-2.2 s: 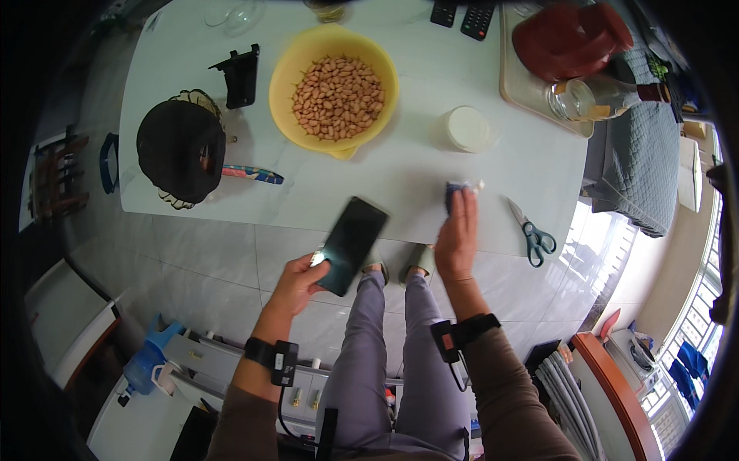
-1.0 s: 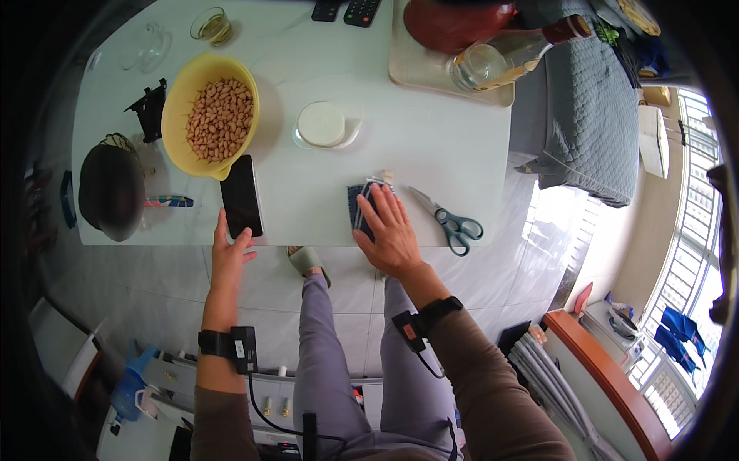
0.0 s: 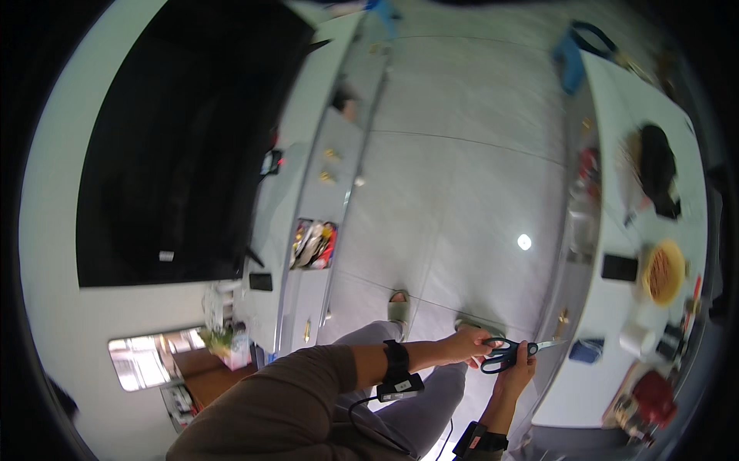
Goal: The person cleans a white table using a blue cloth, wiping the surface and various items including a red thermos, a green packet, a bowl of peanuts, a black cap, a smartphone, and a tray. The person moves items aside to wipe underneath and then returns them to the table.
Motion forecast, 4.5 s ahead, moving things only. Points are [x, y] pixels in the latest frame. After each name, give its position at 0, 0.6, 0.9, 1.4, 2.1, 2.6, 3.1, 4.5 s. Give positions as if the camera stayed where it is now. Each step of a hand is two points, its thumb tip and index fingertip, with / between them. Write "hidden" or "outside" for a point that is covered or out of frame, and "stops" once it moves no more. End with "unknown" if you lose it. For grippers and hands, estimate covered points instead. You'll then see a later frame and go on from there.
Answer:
teal-handled scissors: [515, 353] [282, 219] [279, 216] [366, 226] [599, 315] [629, 176] [627, 155] [632, 160]
left hand: [489, 349]/[493, 348] [289, 239]/[290, 236] [279, 229]/[284, 225] [342, 244]/[347, 242] [568, 316]/[569, 317] [610, 187]/[609, 191] [615, 160]/[613, 164] [617, 287]/[621, 271]
right hand: [525, 342]/[522, 345] [411, 291]/[425, 285] [405, 288]/[416, 284] [404, 289]/[404, 285] [557, 396]/[558, 385] [647, 260]/[661, 255] [656, 181]/[671, 166] [573, 328]/[588, 334]

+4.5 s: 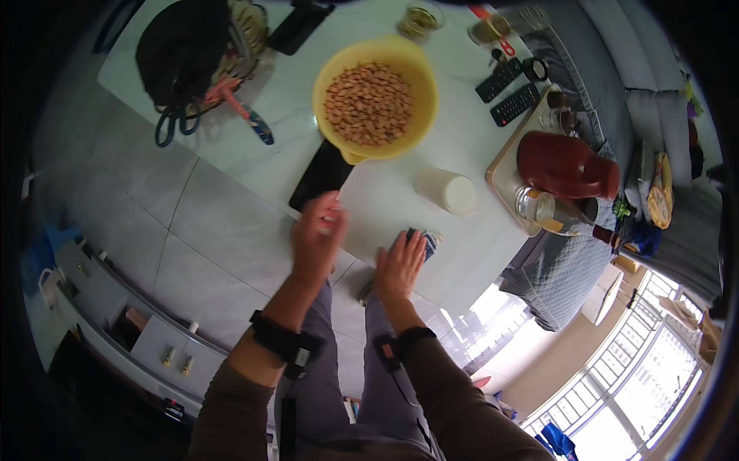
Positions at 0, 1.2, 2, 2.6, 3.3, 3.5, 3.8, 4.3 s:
blue cloth: [423, 243] [485, 217] [472, 285] [441, 180] [376, 194] [379, 241] [447, 266] [506, 241]
white cylindrical container: [447, 190] [480, 207] [505, 233] stops
left hand: [346, 215]/[333, 187] [467, 216]/[487, 188] [488, 249]/[518, 214] [364, 157]/[362, 155] [310, 198]/[300, 181] [318, 210]/[314, 190] [368, 230]/[368, 212] [398, 269]/[400, 254]
right hand: [381, 252]/[404, 231] [464, 228]/[482, 208] [451, 285]/[473, 278] [406, 185]/[437, 169] [359, 231]/[360, 200] [367, 273]/[365, 248] [427, 288]/[435, 266] [483, 247]/[501, 234]

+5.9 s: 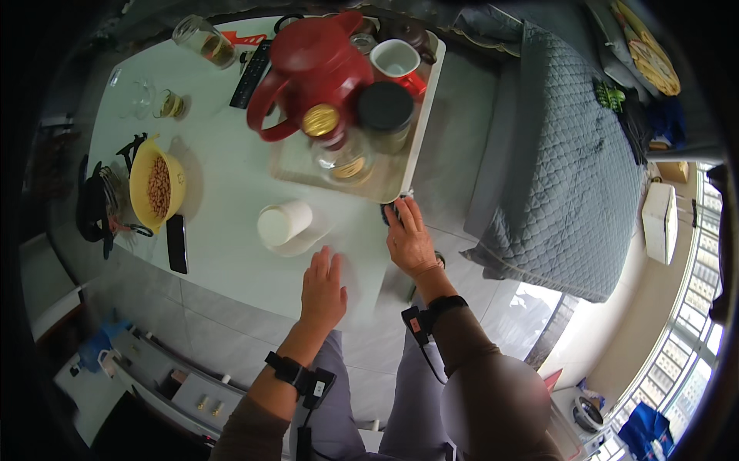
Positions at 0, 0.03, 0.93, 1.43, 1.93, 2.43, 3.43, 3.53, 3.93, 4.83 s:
blue cloth: [395, 209] [397, 208] [438, 83] [441, 52] [407, 15] [279, 7] [249, 36] [233, 42] [170, 66] [183, 55]
tall glass tea tumbler: [204, 41] [204, 41] [204, 41] [204, 41] [204, 41] [204, 41] [204, 41] [204, 41] [198, 42] [165, 69]
orange comb: [242, 38] [242, 38] [242, 38] [242, 38] [242, 38] [242, 38] [242, 38] [210, 57] [192, 68] [192, 68]
left hand: [338, 293]/[333, 260] [342, 292]/[336, 257] [337, 302]/[341, 266] [356, 305]/[343, 273] [424, 289]/[407, 293] [484, 191]/[471, 198] outside/[254, 28] [232, 14]/[202, 55] [205, 26]/[174, 56] outside/[171, 33]
right hand: [394, 229]/[390, 207] [397, 227]/[392, 206] [437, 108]/[431, 82] [460, 73]/[434, 54] [420, 21]/[406, 18] [297, 2]/[275, 6] [259, 23]/[250, 39] [245, 30]/[236, 46] [195, 62]/[174, 71] [244, 23]/[233, 35]

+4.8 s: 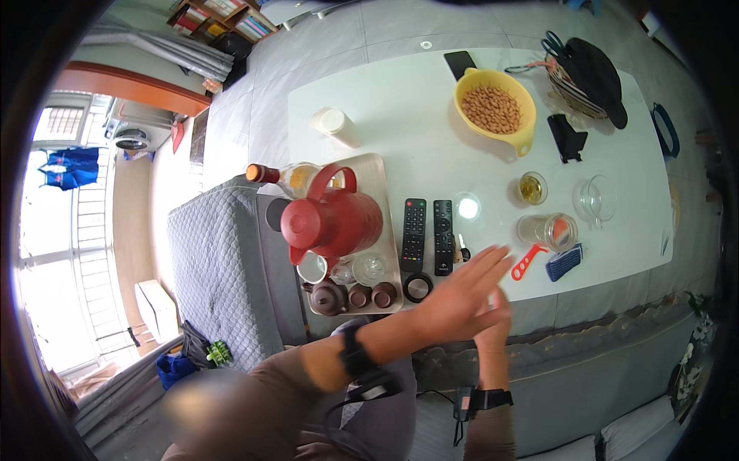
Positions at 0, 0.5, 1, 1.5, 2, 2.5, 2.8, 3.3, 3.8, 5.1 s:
blue cloth: [565, 262] [565, 262] [565, 262] [565, 262] [565, 262] [565, 262] [568, 250] [520, 287] [435, 168] [611, 350]
red thermos: [330, 222] [330, 222] [326, 223] [385, 187] [440, 141] [436, 137] [438, 133] [438, 139] [437, 141] [688, 308]
left hand: [494, 308]/[504, 256] [296, 260]/[306, 250] [299, 248]/[306, 243] [331, 193]/[338, 182] [425, 100]/[415, 97] [433, 167]/[437, 172] [441, 146]/[454, 163] [416, 142]/[429, 178] [398, 197]/[433, 204] [702, 321]/[668, 359]
right hand: [481, 297]/[489, 282] [357, 186]/[337, 161] [347, 193]/[349, 186] [431, 192]/[445, 189] [455, 183]/[463, 183] [480, 261]/[483, 253] [551, 265]/[566, 250] [520, 294]/[523, 280] [430, 224]/[466, 137] [620, 334]/[613, 323]

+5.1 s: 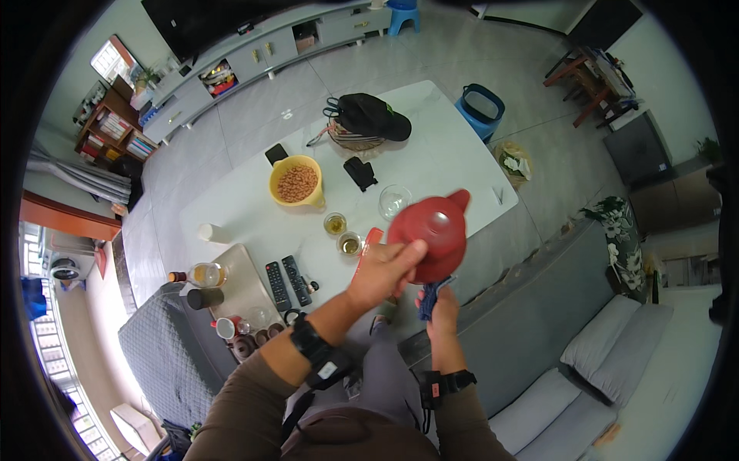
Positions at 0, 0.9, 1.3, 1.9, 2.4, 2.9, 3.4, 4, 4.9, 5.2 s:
blue cloth: [431, 297] [435, 206] stops
clear glass bottle with red neck: [202, 275] [202, 275] [202, 275] [202, 275] [202, 272] [226, 261] [299, 227] [303, 229] stops
dark canister with black lid: [204, 298] [204, 298] [204, 298] [204, 298] [213, 298] [206, 299] [239, 239] [281, 219] stops
left hand: [419, 241]/[408, 279] [432, 246]/[420, 262] [419, 253]/[411, 246] [212, 304]/[192, 299] [221, 304]/[203, 289] [212, 303]/[194, 289] [246, 248]/[225, 230] [290, 234]/[278, 204] [212, 332]/[210, 332] [234, 334]/[237, 335]
right hand: [439, 284]/[431, 279] [451, 232]/[444, 237] [456, 243]/[443, 245] [238, 289]/[239, 271] [190, 281]/[194, 275] [222, 255]/[223, 252] [294, 222]/[298, 219] [293, 228]/[302, 224] [259, 326]/[252, 300] [272, 331]/[258, 303]

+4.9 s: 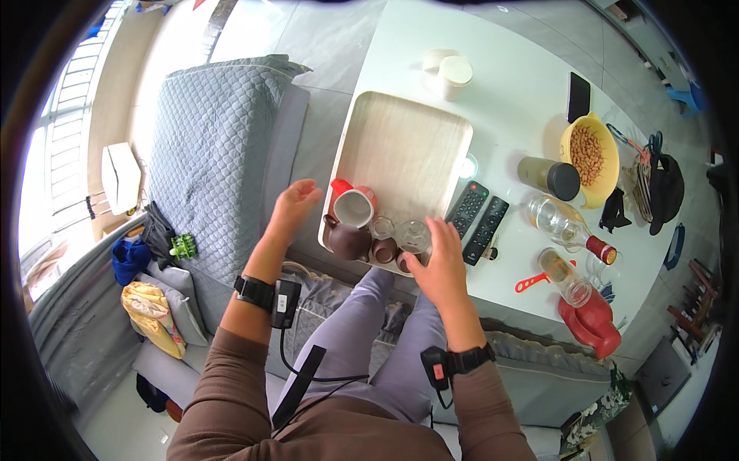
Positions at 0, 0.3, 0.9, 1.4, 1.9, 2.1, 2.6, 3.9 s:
red mug with white interior: [354, 206] [355, 207] [417, 193] [511, 180] stops
clear patterned glass cup: [413, 235] [413, 235] [427, 238] [522, 253] [523, 245] [526, 243] [532, 246] [532, 246]
small clear glass: [382, 227] [382, 227] [382, 227] [382, 227] [382, 227] [382, 227] [382, 227] [519, 273]
left hand: [320, 188]/[310, 177] [345, 207]/[343, 205] [389, 190]/[388, 198] [488, 175]/[484, 183] [496, 175]/[489, 184] [472, 166]/[463, 172] [347, 254]/[337, 214] [343, 258]/[350, 205]
right hand: [411, 255]/[434, 218] [408, 258]/[425, 215] [415, 253]/[445, 225] [510, 259]/[541, 254] [511, 251]/[540, 243] [512, 248]/[549, 239] [377, 248]/[388, 213] [511, 270]/[539, 274]

